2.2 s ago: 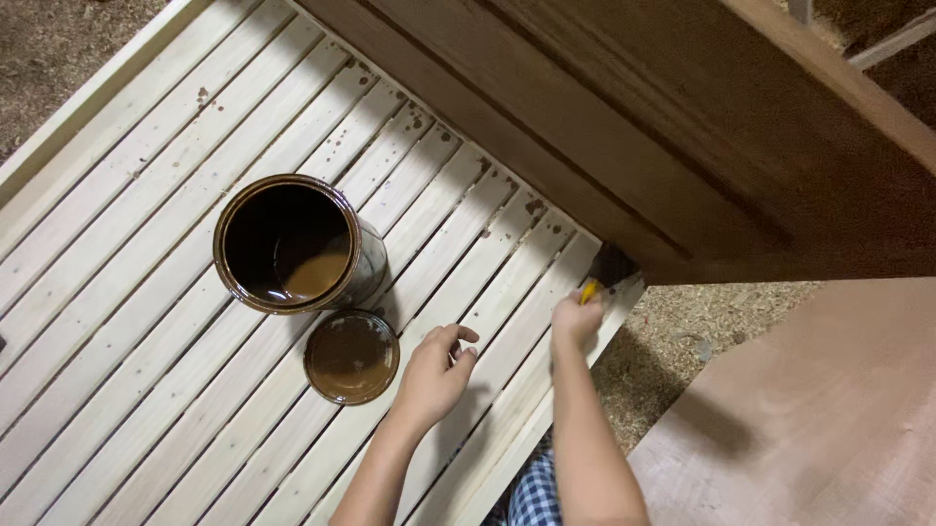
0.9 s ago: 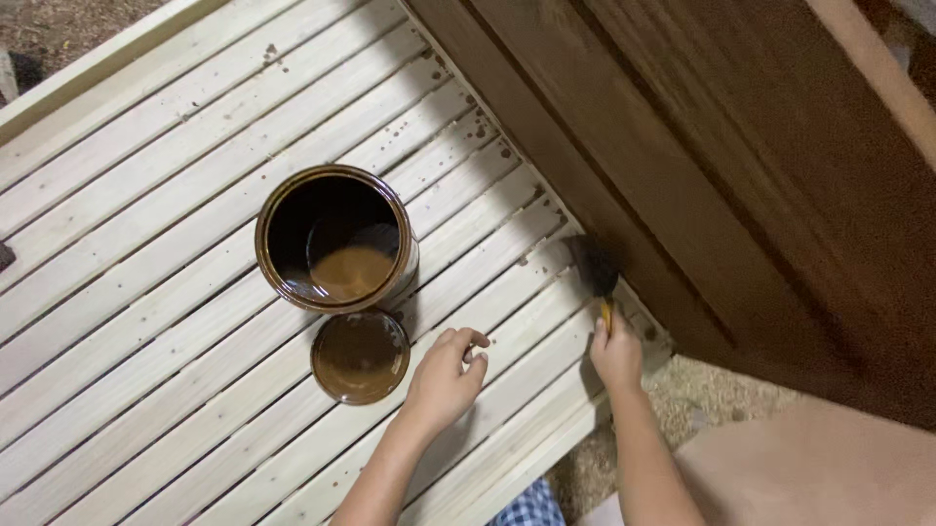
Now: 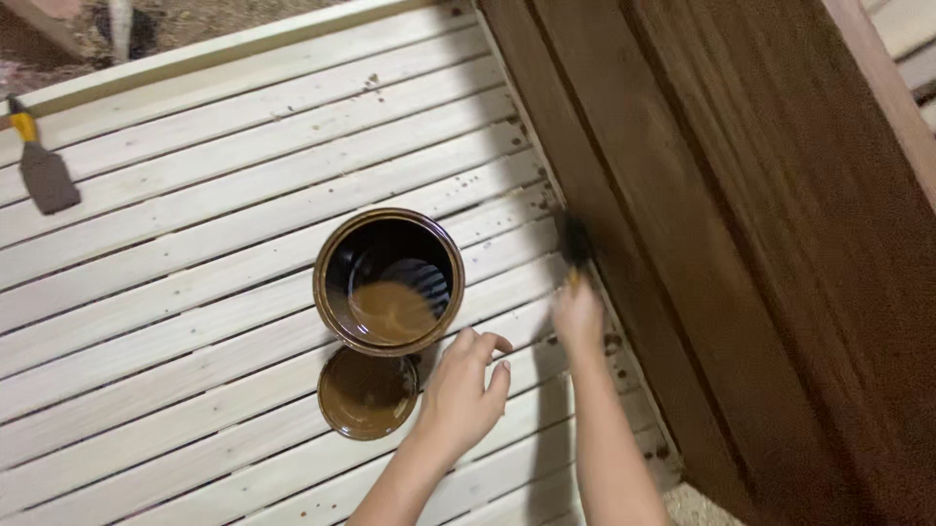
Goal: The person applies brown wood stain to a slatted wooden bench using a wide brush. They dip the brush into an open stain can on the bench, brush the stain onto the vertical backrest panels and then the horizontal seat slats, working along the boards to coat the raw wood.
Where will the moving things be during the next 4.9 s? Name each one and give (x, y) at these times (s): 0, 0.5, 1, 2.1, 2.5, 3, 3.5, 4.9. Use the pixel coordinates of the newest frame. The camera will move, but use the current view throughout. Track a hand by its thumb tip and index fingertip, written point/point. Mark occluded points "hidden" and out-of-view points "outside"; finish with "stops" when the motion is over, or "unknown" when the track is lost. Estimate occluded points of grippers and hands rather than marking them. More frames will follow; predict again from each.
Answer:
wide stain brush with yellow handle: (575, 257) (575, 242) (418, 263) (531, 225) (508, 140) (482, 78) (486, 88) (544, 199)
left hand: (504, 362)/(504, 347) (444, 339)/(442, 321) (345, 333)/(339, 314) (459, 295)/(458, 280) (523, 218)/(521, 200) (431, 137)/(423, 122) (432, 133)/(427, 124) (472, 218)/(467, 203)
right hand: (561, 282)/(570, 277) (566, 267)/(572, 270) (457, 295)/(443, 273) (541, 271)/(537, 260) (518, 158)/(510, 165) (491, 92)/(486, 97) (490, 101)/(483, 107) (555, 211)/(547, 211)

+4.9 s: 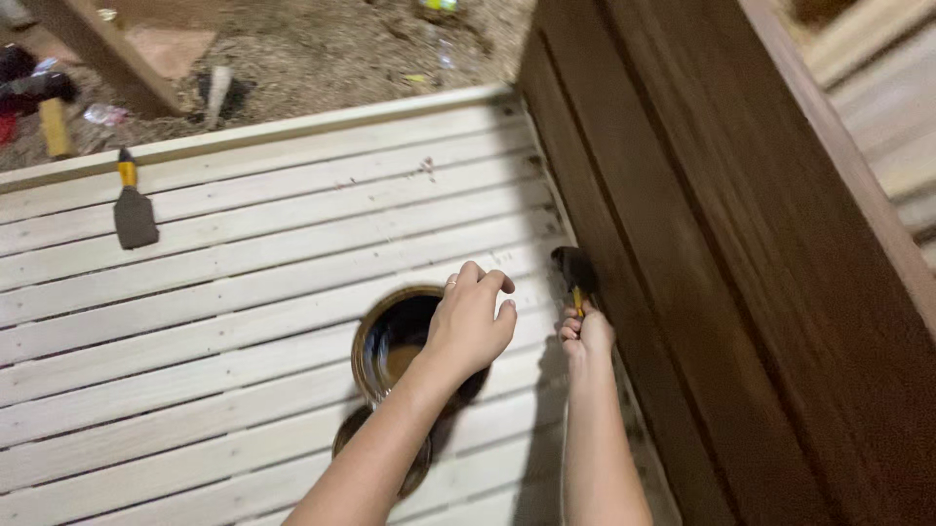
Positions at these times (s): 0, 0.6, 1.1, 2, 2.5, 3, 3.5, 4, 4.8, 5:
wide stain brush with yellow handle: (576, 285) (636, 464) outside outside outside outside (519, 493) (451, 326) (502, 387) (494, 400)
left hand: (509, 306)/(506, 291) (553, 487)/(555, 464) outside/(588, 523) outside outside outside outside/(444, 503) (379, 472)/(374, 456) (405, 480)/(404, 463) (416, 488)/(417, 471)
right hand: (586, 297)/(578, 297) (644, 476)/(633, 479) outside outside outside outside outside (463, 336)/(478, 328) (513, 448)/(524, 429) (505, 452)/(520, 431)

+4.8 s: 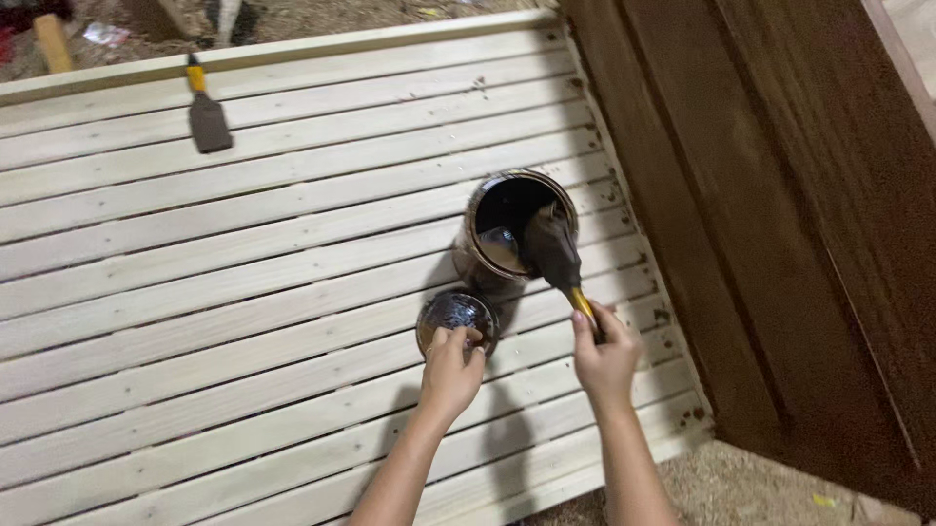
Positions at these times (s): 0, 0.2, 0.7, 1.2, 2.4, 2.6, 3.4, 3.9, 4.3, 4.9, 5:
wide stain brush with yellow handle: (563, 270) (565, 273) (532, 237) (653, 417) (670, 419) (678, 421) (683, 404) (682, 392) (656, 322) (658, 338) (657, 319)
left hand: (479, 350)/(475, 339) (487, 358)/(484, 346) (498, 354)/(496, 342) (540, 406)/(537, 392) (581, 462)/(574, 445) (579, 466)/(573, 450) (571, 445)/(566, 428) (574, 449)/(567, 433) (561, 445)/(555, 429) (559, 415)/(553, 400) (559, 407)/(554, 392)
right hand: (575, 316)/(581, 304) (576, 312)/(586, 297) (546, 261)/(553, 254) (648, 449)/(661, 439) (655, 436)/(660, 417) (656, 437)/(662, 420) (664, 408)/(659, 390) (663, 413)/(663, 392) (635, 331)/(634, 324) (636, 351)/(632, 336) (633, 333)/(627, 317)

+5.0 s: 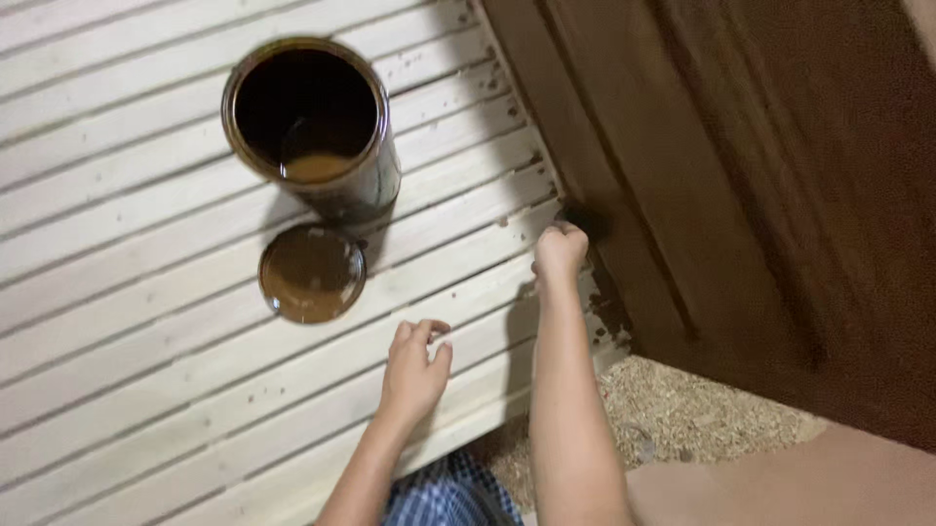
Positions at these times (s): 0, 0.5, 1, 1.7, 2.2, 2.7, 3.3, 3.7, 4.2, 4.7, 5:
wide stain brush with yellow handle: (575, 226) (583, 244) (617, 310) (523, 116) (537, 174) (570, 243) (582, 255) (564, 209) (621, 344) (521, 151) (493, 76)
left hand: (447, 339)/(443, 323) (439, 296)/(438, 282) (445, 290)/(445, 276) (437, 256)/(436, 245) (449, 260)/(445, 248) (449, 271)/(447, 256) (457, 269)/(455, 255) (460, 279)/(459, 265) (484, 286)/(483, 272) (469, 226)/(450, 185) (478, 183)/(447, 141)
right hand: (549, 245)/(544, 230) (550, 252)/(557, 245) (603, 332)/(605, 316) (505, 131)/(497, 137) (518, 205)/(528, 187) (549, 273)/(557, 253) (562, 270)/(571, 256) (558, 229)/(561, 213) (608, 364)/(610, 350) (519, 183)/(520, 167) (489, 109)/(490, 93)

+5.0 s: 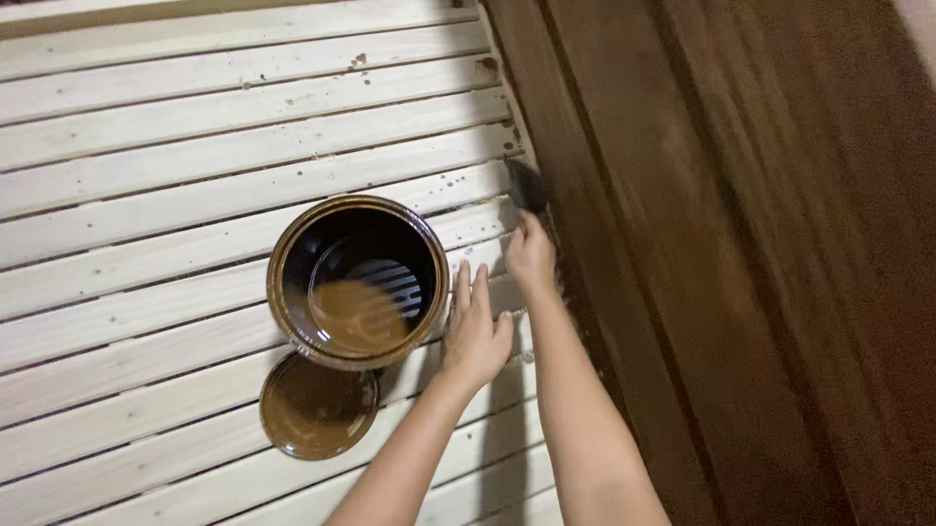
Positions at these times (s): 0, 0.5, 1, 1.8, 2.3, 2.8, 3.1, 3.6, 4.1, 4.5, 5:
wide stain brush with yellow handle: (526, 197) (534, 206) (537, 186) (546, 216) (537, 227) (544, 228) (571, 305) (548, 225) (597, 380) (634, 496) (472, 380)
round stain can lid: (319, 403) (319, 403) (319, 403) (319, 403) (319, 403) (319, 403) (319, 403) (319, 403) (319, 403) (319, 403) (332, 377)
left hand: (505, 315)/(477, 267) (487, 288)/(456, 254) (499, 278)/(472, 249) (494, 282)/(469, 247) (496, 294)/(473, 260) (498, 318)/(476, 283) (506, 328)/(485, 289) (500, 342)/(481, 303) (503, 368)/(486, 325) (485, 395)/(466, 347) (378, 401)/(385, 353)
right hand: (519, 228)/(521, 211) (526, 235)/(526, 222) (531, 206)/(525, 192) (539, 233)/(537, 231) (534, 256)/(537, 241) (542, 255)/(539, 239) (563, 332)/(562, 316) (557, 238)/(554, 232) (599, 401)/(601, 390) (621, 521)/(629, 500) (480, 426)/(477, 405)

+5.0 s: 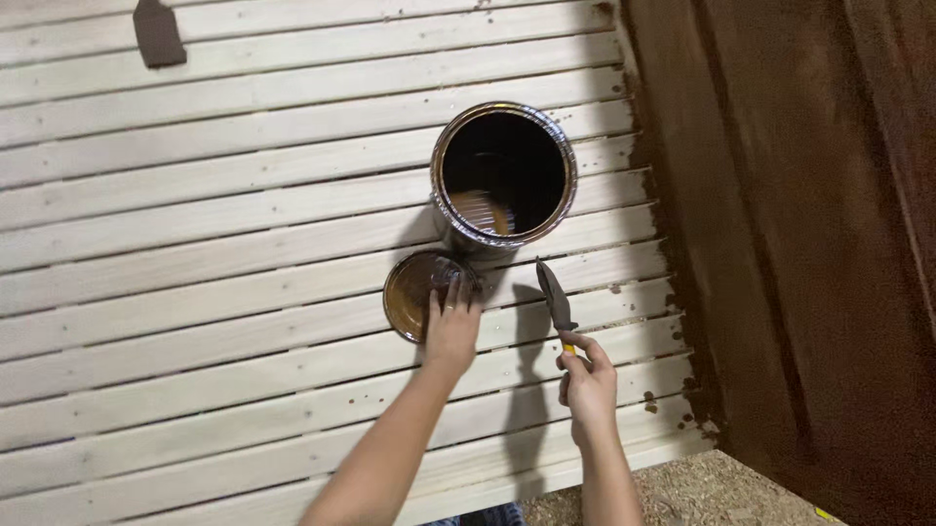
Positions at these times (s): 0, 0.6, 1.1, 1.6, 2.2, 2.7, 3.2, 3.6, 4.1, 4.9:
wide stain brush with yellow handle: (560, 313) (612, 272) (500, 175) (558, 217) (641, 419) (662, 422) (677, 408) (676, 406) (691, 455) (673, 446)
round stain can lid: (431, 297) (289, 185) stops
left hand: (466, 326)/(476, 284) (437, 276)/(420, 229) (426, 283)/(400, 233) (472, 291)/(443, 241) (557, 392)/(554, 342) (575, 457)/(574, 412) (554, 454)/(553, 412) (558, 449)/(557, 409) (544, 442)/(545, 405) (576, 457)/(580, 418)
right hand: (565, 354)/(562, 336) (582, 337)/(594, 314) (512, 183)/(521, 171) (583, 265)/(583, 240) (627, 453)/(635, 443) (628, 439)/(654, 431) (645, 419)/(664, 408) (641, 416)/(661, 408) (705, 472)/(702, 471) (667, 453)/(661, 453)

